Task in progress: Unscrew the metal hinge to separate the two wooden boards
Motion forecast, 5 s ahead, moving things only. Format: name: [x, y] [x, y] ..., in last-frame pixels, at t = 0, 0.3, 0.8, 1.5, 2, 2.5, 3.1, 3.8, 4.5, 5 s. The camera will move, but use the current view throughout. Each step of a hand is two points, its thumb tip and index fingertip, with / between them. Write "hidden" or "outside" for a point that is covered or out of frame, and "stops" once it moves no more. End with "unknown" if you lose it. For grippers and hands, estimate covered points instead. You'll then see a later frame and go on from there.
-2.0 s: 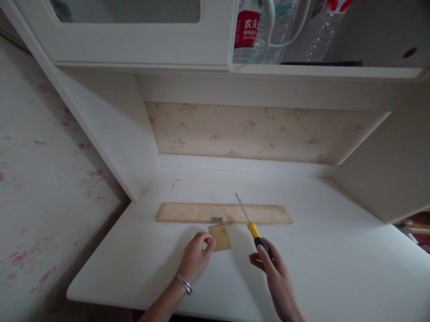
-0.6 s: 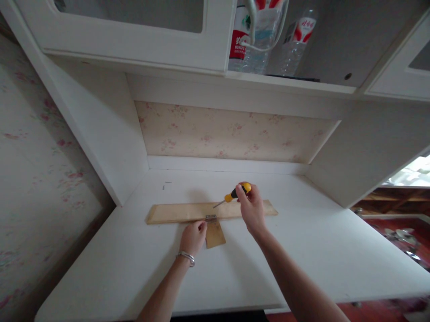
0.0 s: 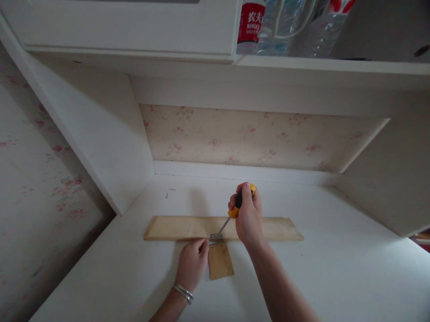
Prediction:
yellow and black screwdriver: [234, 211] [229, 209] [224, 211] [215, 210] [219, 207] stops
right hand: [247, 187]/[240, 192] [238, 188]/[233, 192] [230, 191]/[227, 193] [213, 205]/[221, 181] [216, 203]/[217, 188] [212, 207]/[216, 189] [215, 207]/[215, 187] [217, 208]/[218, 188] [217, 203]/[221, 190] [213, 205]/[216, 189]

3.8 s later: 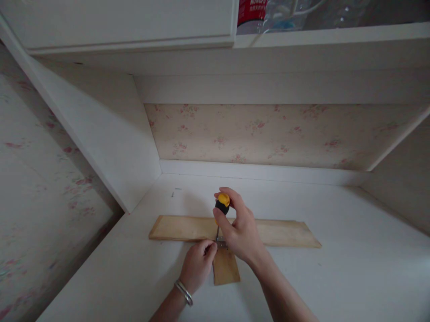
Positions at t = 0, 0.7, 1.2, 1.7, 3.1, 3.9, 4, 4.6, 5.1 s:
yellow and black screwdriver: [221, 213] [219, 213] [220, 211] [218, 211] [217, 209] [211, 213] stops
right hand: [220, 211]/[220, 190] [219, 205]/[224, 192] [215, 207]/[219, 190] [212, 208]/[217, 189] [211, 209]/[214, 196] [203, 203]/[222, 206] [206, 204]/[214, 202] [203, 205]/[222, 204] [206, 210]/[212, 194]

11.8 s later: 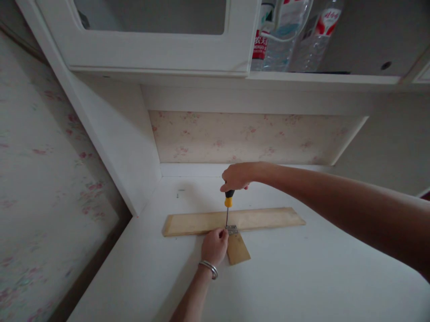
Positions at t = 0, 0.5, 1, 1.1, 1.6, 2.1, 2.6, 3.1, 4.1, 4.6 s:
yellow and black screwdriver: [228, 200] [227, 200] [227, 198] [227, 198] [247, 195] [276, 216] [274, 219] stops
left hand: [226, 229]/[227, 239] [225, 230]/[227, 240] [225, 230]/[227, 240] [225, 230]/[227, 240] [224, 228]/[226, 231] [226, 225]/[229, 229] [230, 226]/[230, 229] [230, 227]/[224, 229] [232, 227]/[225, 229] unknown
right hand: [223, 193]/[234, 191] [235, 187]/[229, 192] [237, 186]/[230, 190] [237, 186]/[231, 190] [266, 196]/[262, 187] [293, 224]/[298, 220] [289, 231]/[294, 229] [286, 232]/[288, 228] stops

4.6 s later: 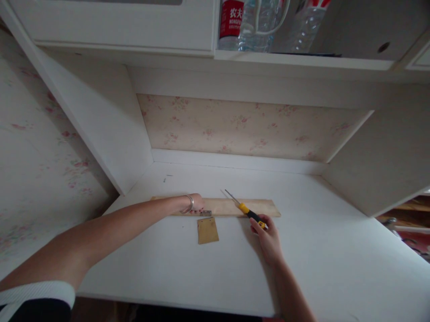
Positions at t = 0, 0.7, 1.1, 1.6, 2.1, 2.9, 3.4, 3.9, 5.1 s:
yellow and black screwdriver: [245, 209] [245, 209] [245, 209] [245, 209] [244, 208] [244, 207] [243, 206] [244, 206] [262, 207]
small metal screw: hidden hidden hidden [194, 189] [160, 182] hidden hidden hidden [162, 174]
right hand: [253, 220]/[257, 218] [253, 220]/[257, 218] [253, 220]/[256, 217] [253, 219]/[256, 217] [251, 218]/[255, 215] [251, 217]/[255, 215] [251, 216]/[254, 215] [252, 215]/[255, 213] [289, 200]/[280, 199]

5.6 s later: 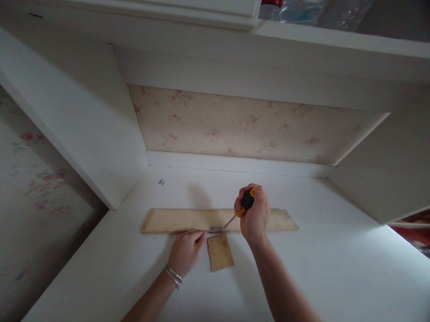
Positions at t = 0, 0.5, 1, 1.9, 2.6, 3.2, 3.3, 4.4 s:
yellow and black screwdriver: [241, 210] [239, 209] [236, 211] [223, 202] [224, 206] stops
right hand: [261, 188]/[249, 191] [255, 190]/[245, 193] [246, 191]/[241, 195] [214, 188]/[227, 190] [224, 209]/[229, 194] [220, 202]/[231, 194] [224, 208]/[224, 192] [225, 210]/[229, 194]

